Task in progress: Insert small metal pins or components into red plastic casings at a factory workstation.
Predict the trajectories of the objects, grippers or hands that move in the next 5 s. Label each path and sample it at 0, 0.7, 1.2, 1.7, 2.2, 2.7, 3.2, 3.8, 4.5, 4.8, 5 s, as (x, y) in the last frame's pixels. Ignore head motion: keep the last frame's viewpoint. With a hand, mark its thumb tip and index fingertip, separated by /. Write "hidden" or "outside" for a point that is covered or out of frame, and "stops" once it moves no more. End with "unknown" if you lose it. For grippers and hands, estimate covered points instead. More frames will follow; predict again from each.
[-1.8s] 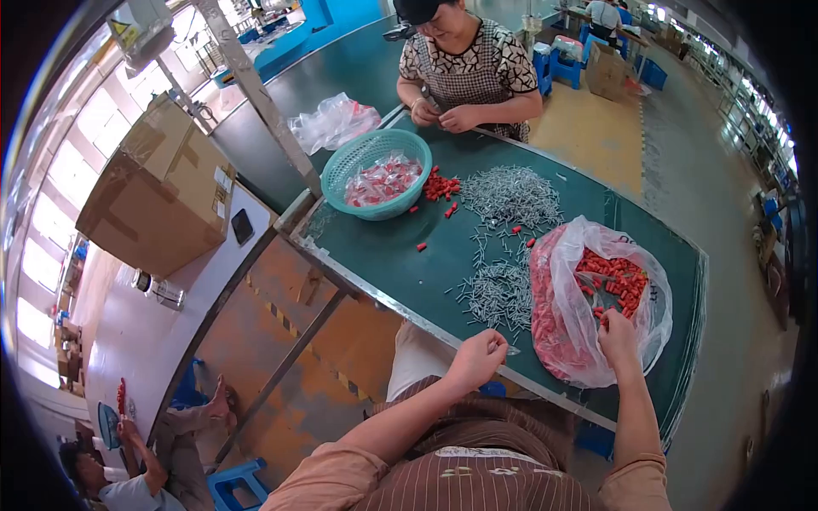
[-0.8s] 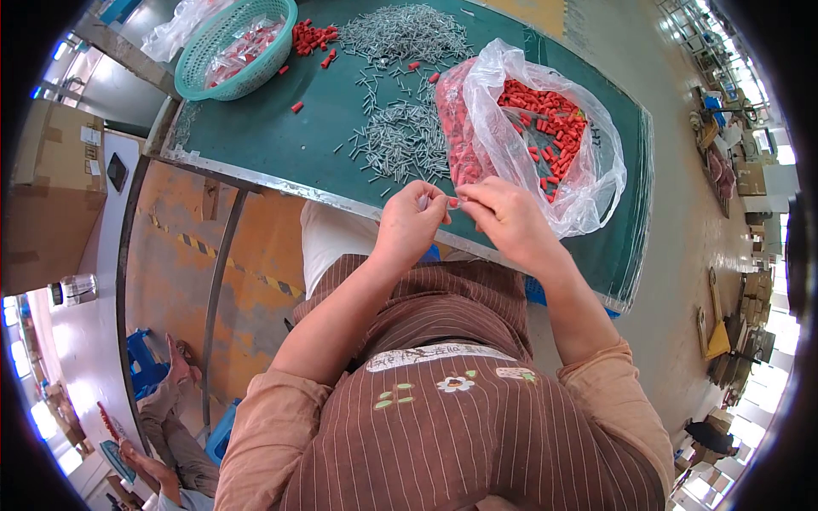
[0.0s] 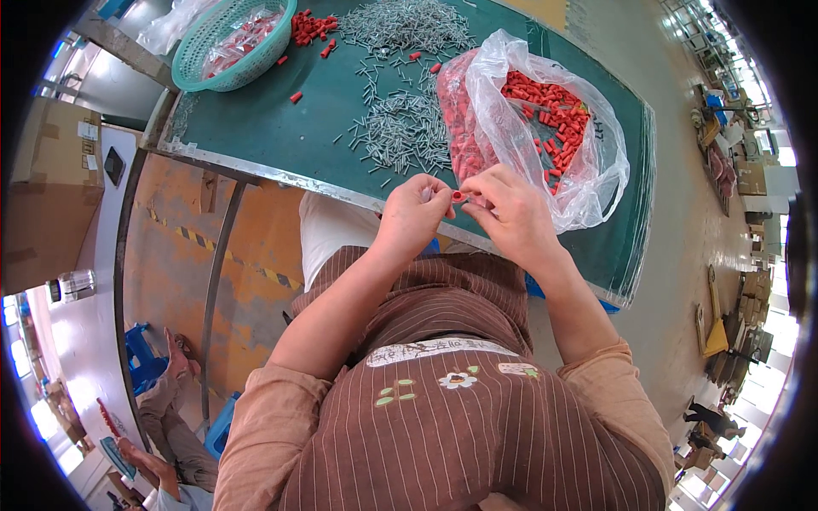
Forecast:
small clear zip bag: (456, 198) (465, 206) (472, 201) (483, 202) (570, 229) hidden hidden hidden hidden hidden hidden
small clear zip bag: hidden hidden hidden hidden hidden hidden (486, 211) (490, 203) (476, 200) (468, 192) (447, 189)
bundle of small clear bags: (427, 194) (430, 201) (432, 202) (440, 204) (457, 207) (473, 210) (458, 213) (445, 208) (432, 199) (425, 197) (431, 210)
red plastic caps: (458, 195) (463, 210) (472, 205) (483, 207) (567, 231) hidden hidden hidden hidden hidden hidden
left hand: (449, 193)/(450, 199) (462, 204)/(458, 206) (465, 202)/(464, 203) (475, 202)/(472, 203) (470, 216)/(475, 206) (500, 216)/(491, 185) (477, 218)/(479, 186) (480, 213)/(477, 202) (466, 206)/(462, 207) (458, 204)/(453, 208) (462, 213)/(455, 215)
right hand: (473, 206)/(471, 195) (482, 212)/(484, 203) (486, 202)/(486, 193) (496, 204)/(494, 201) (578, 227)/(582, 226) (610, 244)/(613, 235) (500, 210)/(499, 203) (498, 216)/(497, 183) (488, 213)/(488, 209) (477, 201)/(485, 188) (466, 208)/(468, 203)

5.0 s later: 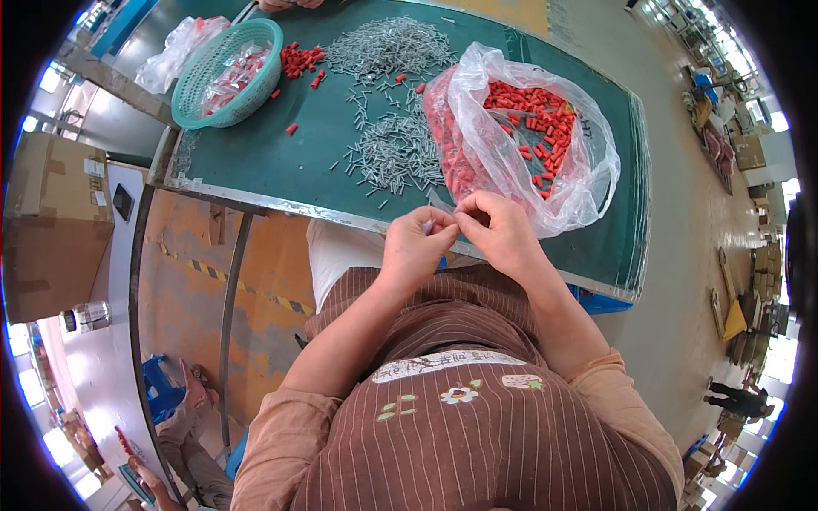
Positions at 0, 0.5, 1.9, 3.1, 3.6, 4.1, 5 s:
small clear zip bag: (441, 204) (433, 209) (412, 208) (427, 214) (435, 210) (396, 214) (445, 209)
bundle of small clear bags: (428, 226) (422, 231) (384, 221) (398, 211) (402, 208) (375, 215) hidden
small metal screws: hidden hidden (439, 166) (427, 208) (436, 214) hidden hidden
left hand: (458, 225)/(452, 228) (452, 227)/(445, 233) (405, 216)/(406, 218) (426, 209)/(425, 214) (426, 210)/(424, 211) (385, 212)/(380, 214) (431, 213)/(428, 216)
right hand: (460, 220)/(463, 215) (458, 224)/(454, 218) (445, 168)/(445, 168) (436, 215)/(433, 205) (448, 214)/(441, 204) (540, 158)/(537, 151) (505, 185)/(509, 179)

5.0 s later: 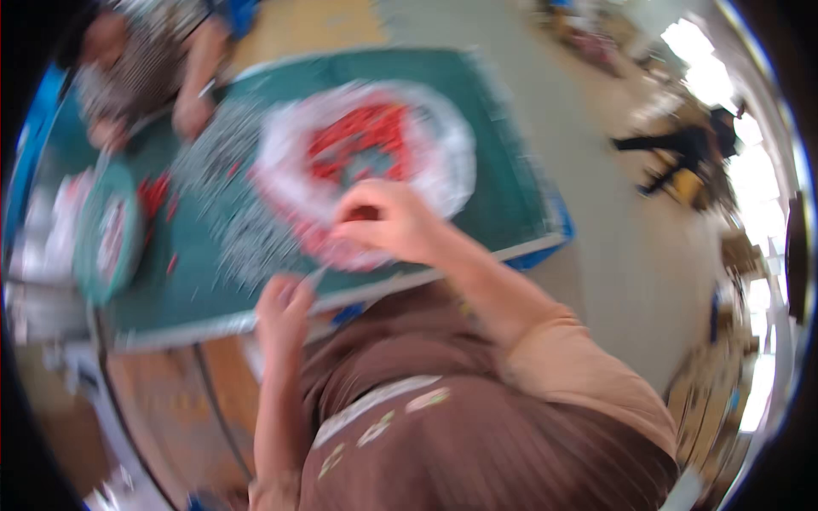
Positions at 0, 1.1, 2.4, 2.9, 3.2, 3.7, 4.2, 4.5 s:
small clear zip bag: (314, 277) (328, 282) (335, 282) (327, 283) (333, 285) hidden hidden hidden
bundle of small clear bags: hidden (309, 289) (303, 302) (290, 306) (294, 303) (317, 310) (329, 285) (334, 292)
left hand: (303, 288)/(304, 291) (328, 279)/(326, 287) (333, 289)/(330, 293) (319, 288)/(318, 289) (320, 287)/(319, 289) (322, 287)/(329, 269) (342, 277)/(331, 249) (349, 283)/(326, 246)
right hand: (339, 236)/(342, 227) (336, 290)/(331, 279) (349, 278)/(345, 268) (340, 280)/(330, 265) (340, 286)/(335, 271) (536, 188)/(536, 181) (416, 249)/(411, 233) (346, 288)/(341, 277)

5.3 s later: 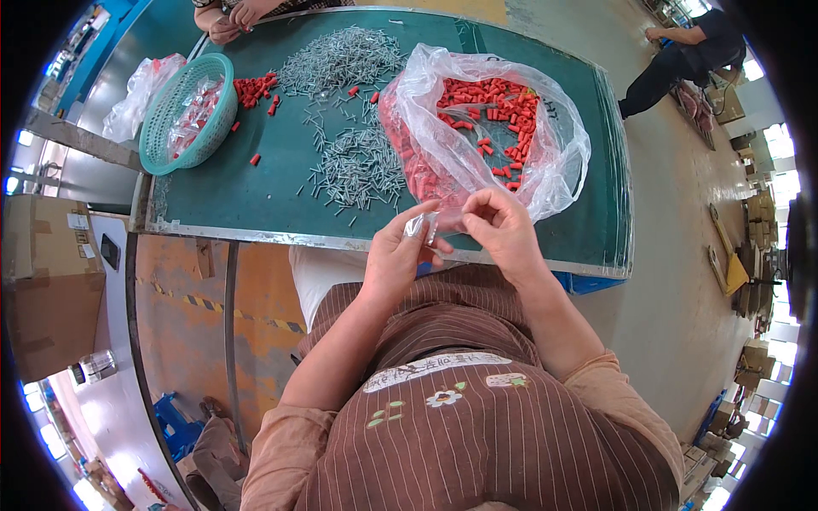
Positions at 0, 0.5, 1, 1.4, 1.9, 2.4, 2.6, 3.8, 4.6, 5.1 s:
small clear zip bag: (450, 224) (454, 211) (438, 227) (423, 225) (444, 222) (419, 238) (413, 235) (382, 223) (388, 209) (394, 208)
bundle of small clear bags: (421, 227) hidden hidden hidden hidden hidden hidden (353, 239) (368, 213) (374, 213)
small metal screws: hidden hidden hidden hidden hidden hidden hidden (380, 160) (386, 207) (391, 209)
left hand: (427, 216)/(438, 209) (430, 218)/(430, 225) (431, 234)/(430, 234) (420, 239)/(415, 238) (452, 239)/(442, 233) (417, 240)/(413, 240) (399, 238)/(400, 239) (370, 231)/(368, 230) (383, 210)/(378, 209) (388, 211)/(386, 212)
right hand: (466, 218)/(466, 211) (478, 216)/(473, 185) (445, 231)/(441, 201) (430, 241)/(437, 234) (457, 234)/(456, 226) (431, 251)/(428, 242) (413, 252)/(411, 245) (380, 151)/(379, 153) (394, 204)/(395, 201) (404, 201)/(412, 200)

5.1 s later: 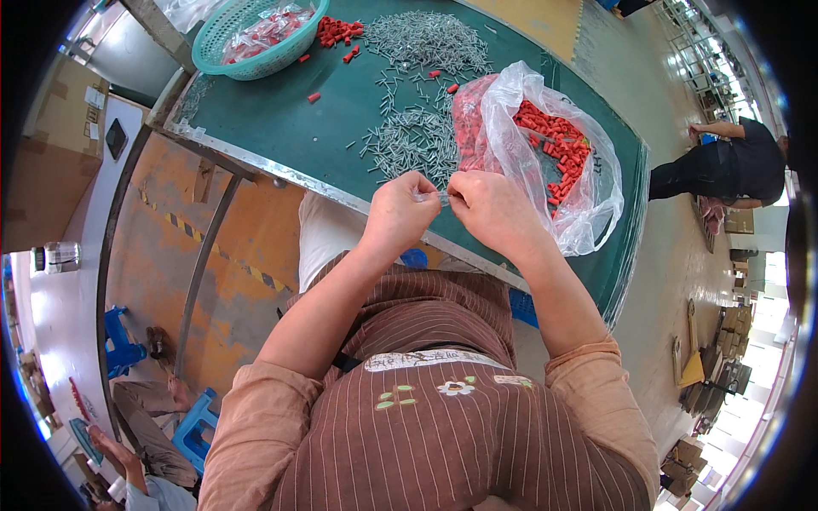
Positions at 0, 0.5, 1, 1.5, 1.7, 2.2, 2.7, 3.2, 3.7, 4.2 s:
small clear zip bag: (444, 198) (451, 201) (453, 200) (458, 198) (464, 195) (444, 202) (461, 202) (449, 207) (443, 215) (441, 214)
bundle of small clear bags: (421, 195) (428, 198) (435, 200) (428, 192) (432, 192) (414, 203) (434, 208) (423, 208) (414, 208) (410, 207)
small metal screws: (444, 198) (451, 201) (454, 199) (458, 198) (464, 195) hidden hidden hidden hidden hidden
left hand: (436, 199)/(431, 199) (443, 199)/(435, 199) (447, 200)/(439, 201) (449, 199)/(448, 199) (449, 194)/(445, 195) (437, 201)/(430, 202) (456, 206)/(446, 208) (441, 200)/(436, 202) (432, 212)/(428, 214) (429, 210)/(425, 212)
right hand: (459, 195)/(465, 198) (467, 202)/(467, 204) (466, 203)/(463, 202) (476, 208)/(468, 197) (490, 200)/(486, 193) (454, 209)/(458, 209) (467, 212)/(473, 214) (497, 201)/(498, 205) (511, 210)/(512, 206) (499, 197)/(497, 194)

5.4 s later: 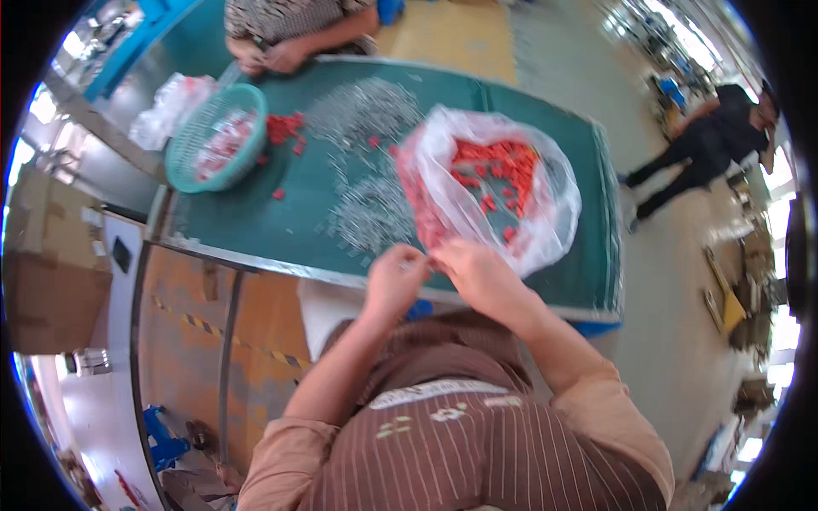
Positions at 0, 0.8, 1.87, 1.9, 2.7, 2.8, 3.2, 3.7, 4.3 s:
bundle of small clear bags: hidden (402, 266) (399, 280) (398, 280) (392, 279) (397, 278) (387, 278) hidden hidden
left hand: (416, 265)/(413, 267) (422, 262)/(420, 267) (429, 273)/(427, 274) (429, 272)/(426, 272) (422, 272)/(421, 270) (426, 270)/(424, 269) (414, 272)/(415, 267) (406, 256)/(417, 252) (416, 264)/(428, 253)
right hand: (440, 270)/(432, 265) (436, 274)/(438, 269) (446, 270)/(441, 251) (445, 269)/(441, 249) (438, 272)/(432, 252) (437, 270)/(431, 254) (544, 241)/(543, 234) (558, 238)/(558, 229) (428, 275)/(426, 269)

